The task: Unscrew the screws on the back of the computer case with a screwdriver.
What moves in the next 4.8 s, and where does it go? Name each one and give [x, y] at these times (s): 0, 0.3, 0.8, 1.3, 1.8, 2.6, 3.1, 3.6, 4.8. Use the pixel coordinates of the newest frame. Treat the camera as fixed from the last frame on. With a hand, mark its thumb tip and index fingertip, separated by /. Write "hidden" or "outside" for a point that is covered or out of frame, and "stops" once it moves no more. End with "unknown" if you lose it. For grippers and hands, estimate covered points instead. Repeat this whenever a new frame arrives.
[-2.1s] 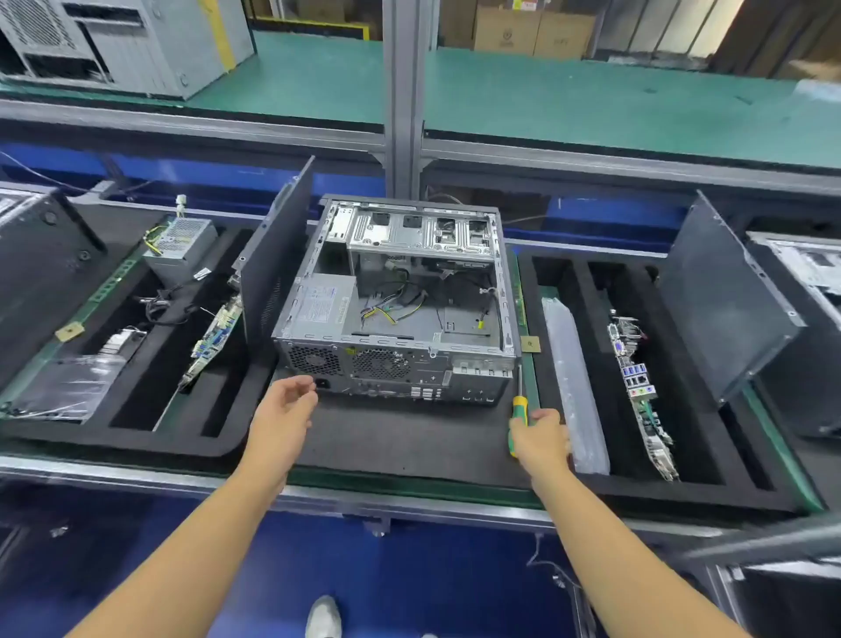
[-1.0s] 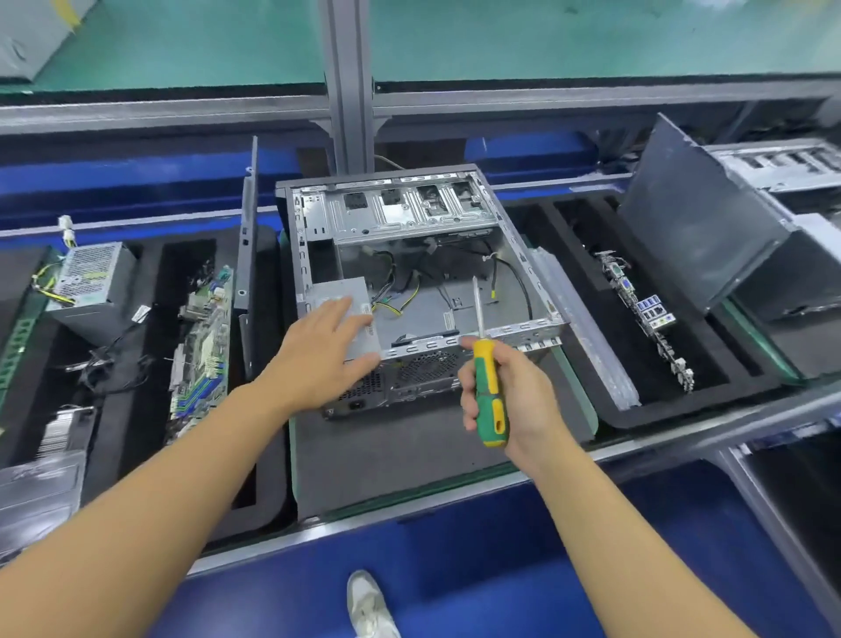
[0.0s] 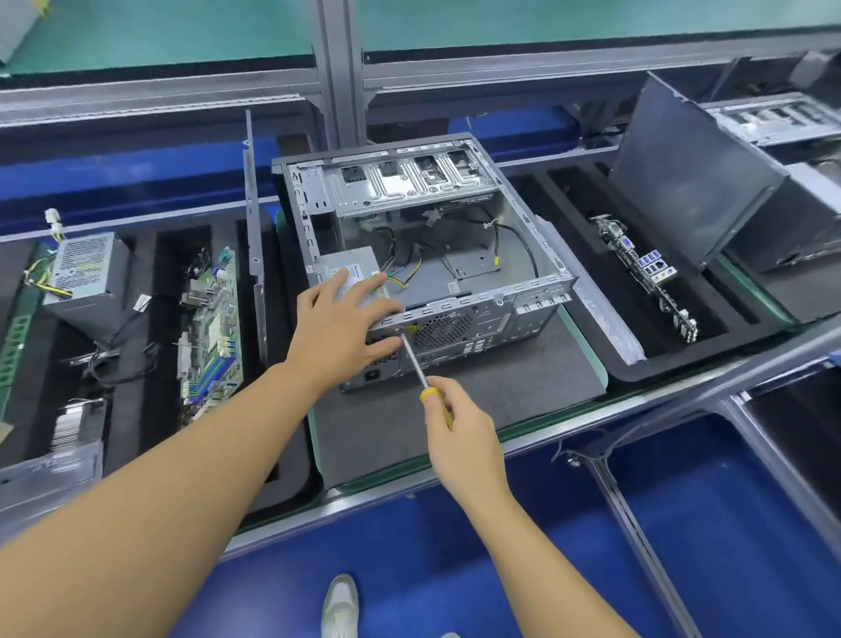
left hand: [398, 339]/[396, 311] [396, 337]/[397, 309] [395, 339]/[395, 308] [390, 344]/[397, 307] [384, 344]/[399, 307] [392, 349]/[408, 357] [391, 340]/[399, 300] [392, 336]/[398, 307] [428, 361]/[411, 388]
right hand: [433, 391]/[421, 382] [429, 388]/[419, 377] [422, 380]/[410, 393] [411, 382]/[398, 418] [415, 377]/[413, 407] [441, 396]/[413, 418] [421, 415]/[431, 415] [422, 395]/[413, 418] [429, 407]/[441, 417]

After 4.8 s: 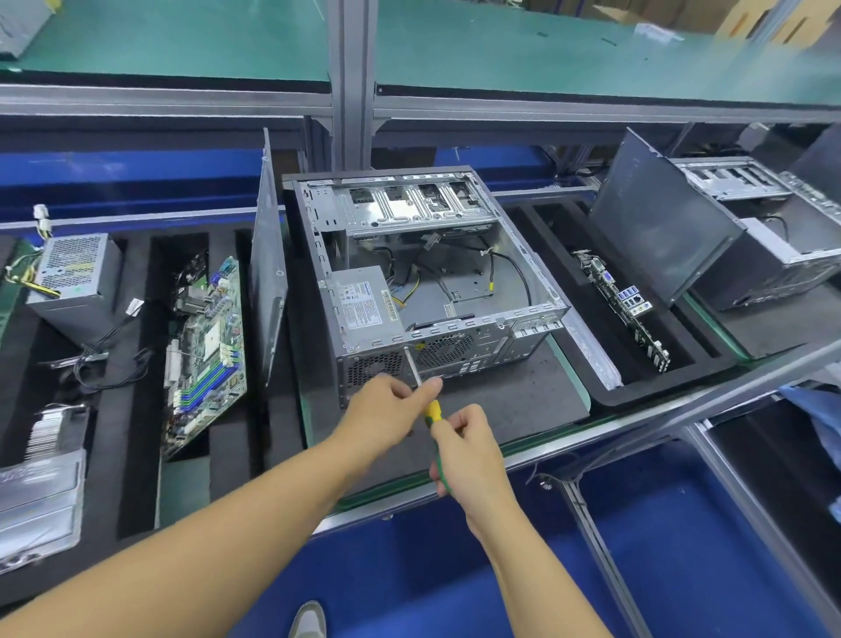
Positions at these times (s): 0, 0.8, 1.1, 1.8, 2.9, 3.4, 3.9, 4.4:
green and yellow screwdriver: [432, 417] [443, 422] [444, 420] [439, 423] [444, 417] [512, 439] [652, 402] [681, 411]
long plastic-wrapped part: [583, 330] [583, 330] [583, 330] [583, 330] [583, 330] [583, 330] [583, 330] [564, 315]
left hand: [439, 379]/[419, 405] [450, 409]/[450, 405] [464, 409]/[459, 417] [447, 426]/[455, 414] [412, 349]/[416, 355] [414, 436]/[429, 425] [588, 362]/[592, 364] [618, 382]/[611, 384]
right hand: [436, 424]/[447, 433] [461, 430]/[436, 448] [438, 451]/[453, 445] [465, 438]/[432, 454] [442, 461]/[455, 434] [518, 466]/[501, 441] [654, 418]/[642, 399] [687, 434]/[671, 411]

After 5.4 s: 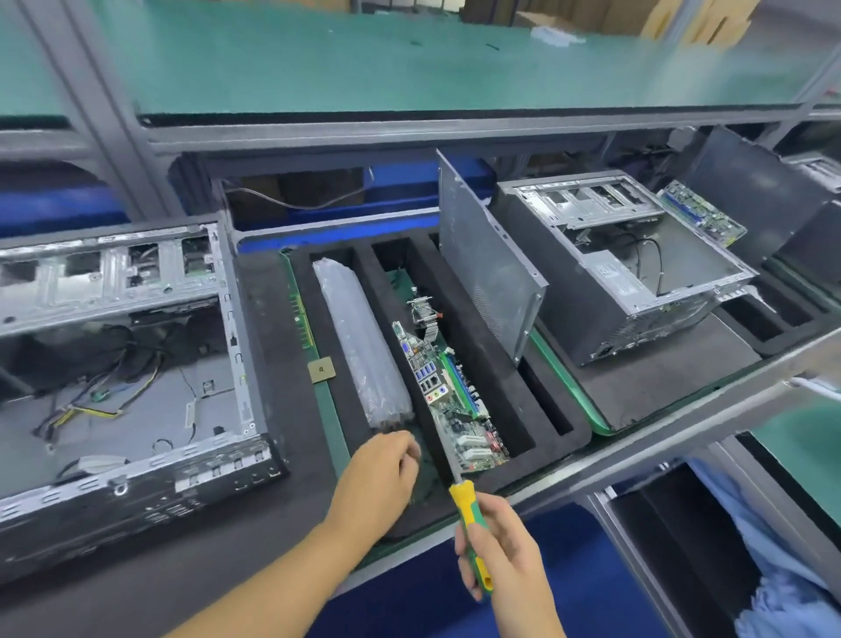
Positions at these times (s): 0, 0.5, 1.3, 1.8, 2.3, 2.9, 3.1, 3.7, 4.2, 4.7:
green and yellow screwdriver: [468, 508] outside outside outside outside outside outside outside outside outside
left hand: [405, 451]/[419, 459] outside outside outside outside outside outside outside outside outside
right hand: [467, 527]/[454, 502] outside outside outside outside outside outside outside outside outside

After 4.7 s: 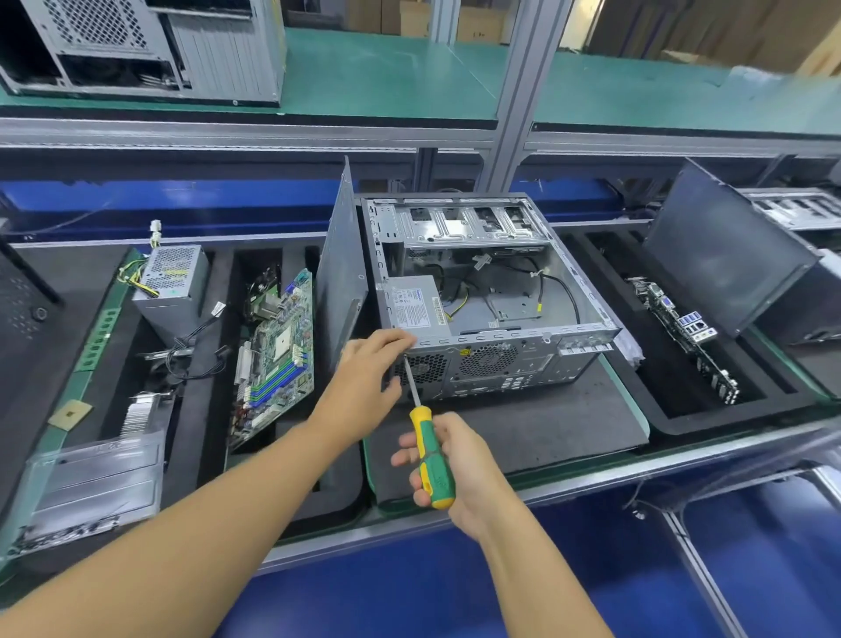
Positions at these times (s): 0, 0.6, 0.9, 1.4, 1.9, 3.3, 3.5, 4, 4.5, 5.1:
green and yellow screwdriver: [424, 430] [407, 433] [401, 431] [431, 429] [427, 428] [430, 450] [448, 480] [444, 486] [457, 475] [646, 415]
left hand: [391, 375]/[412, 338] [409, 397]/[417, 396] [426, 391]/[435, 405] [439, 403]/[445, 414] [439, 413]/[444, 418] [405, 450]/[410, 458] [348, 496]/[359, 505] [354, 426]/[354, 421] [348, 427]/[348, 430] [591, 405]/[591, 401]
right hand: [424, 423]/[401, 444] [433, 446]/[388, 474] [410, 443]/[394, 464] [437, 451]/[430, 458] [419, 457]/[434, 450] [445, 475]/[433, 475] [450, 509]/[445, 507] [451, 514]/[448, 511] [463, 505]/[459, 502] [639, 439]/[627, 429]

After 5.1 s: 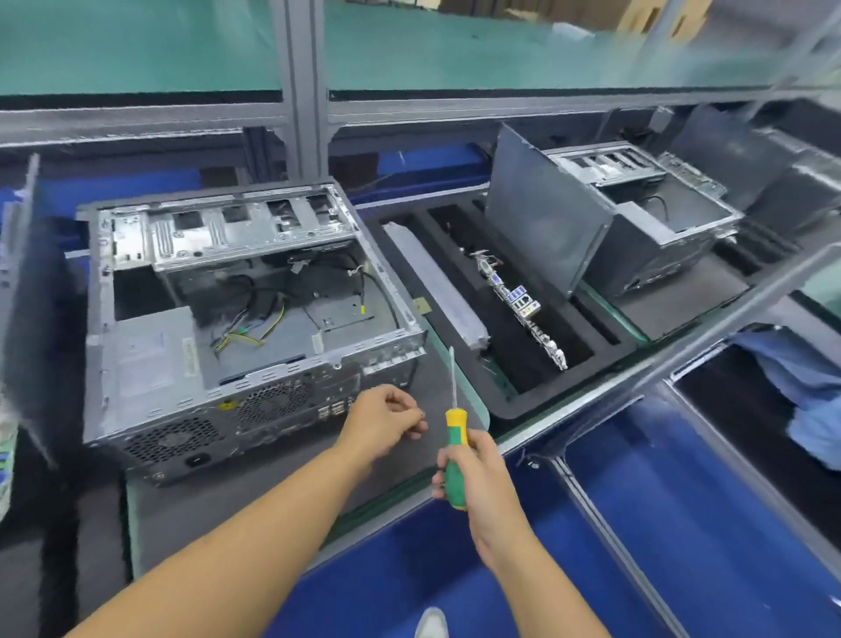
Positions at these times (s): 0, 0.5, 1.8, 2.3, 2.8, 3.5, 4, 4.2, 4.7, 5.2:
green and yellow screwdriver: [456, 428] [536, 370] [250, 547] [252, 544] [267, 534] [257, 591] [259, 604] stops
open metal computer case: [250, 329] [250, 329] [250, 329] [250, 329] [256, 339] [259, 371] [261, 378] [258, 378] [261, 381] [268, 386]
left hand: [414, 418]/[412, 416] [479, 355]/[486, 352] [234, 420]/[213, 380] [239, 418]/[213, 381] [248, 380]/[222, 348] [215, 413]/[203, 407] [223, 416]/[211, 410] [219, 418]/[212, 408] [221, 419]/[210, 409] [218, 415]/[215, 396]
right hand: [447, 461]/[442, 446] [529, 381]/[523, 384] [249, 554]/[249, 559] [251, 550]/[252, 564] [262, 548]/[275, 536] [262, 600]/[248, 621] [254, 624]/[263, 637] [252, 619]/[251, 626] [256, 624]/outside [259, 626]/outside

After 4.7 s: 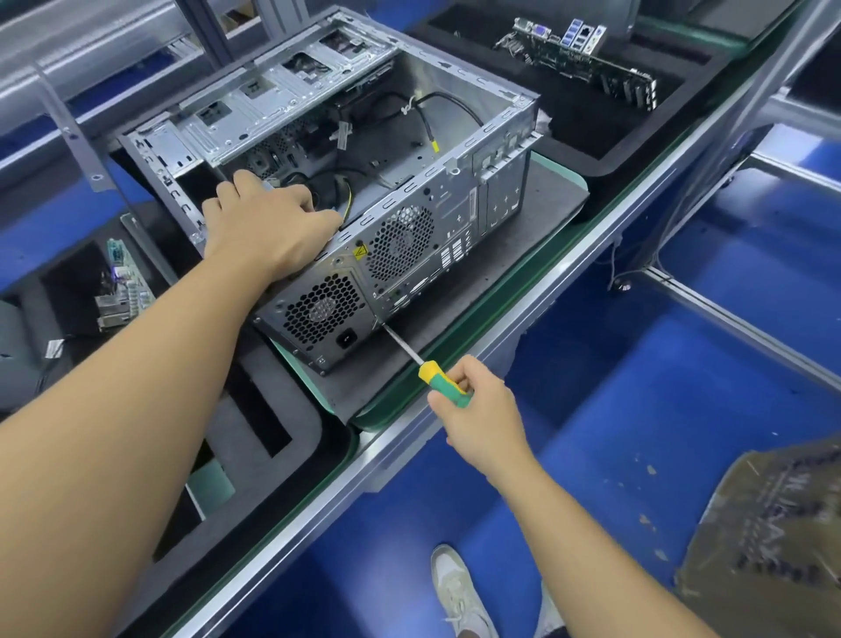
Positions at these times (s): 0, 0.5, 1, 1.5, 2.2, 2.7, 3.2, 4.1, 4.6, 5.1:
green and yellow screwdriver: [434, 376] [430, 379] [412, 409] [375, 416] [376, 417] [367, 418] [372, 431] [373, 423] stops
open metal computer case: [344, 184] [354, 191] [358, 197] [360, 199] [358, 199] [356, 198] [353, 198] [342, 193] stops
left hand: [325, 219]/[310, 228] [320, 216]/[308, 216] [320, 215]/[313, 217] [298, 198]/[310, 211] [295, 201]/[303, 214] [296, 198]/[303, 212] [293, 200]/[307, 210] [288, 202]/[308, 202] [292, 203]/[276, 174] [290, 201]/[285, 180]
right hand: [434, 392]/[450, 397] [438, 390]/[435, 402] [420, 413]/[426, 425] [384, 423]/[387, 431] [387, 423]/[389, 430] [368, 423]/[385, 462] [381, 431]/[361, 465] [365, 422]/[373, 443] [374, 415]/[366, 446] [388, 418]/[372, 449]

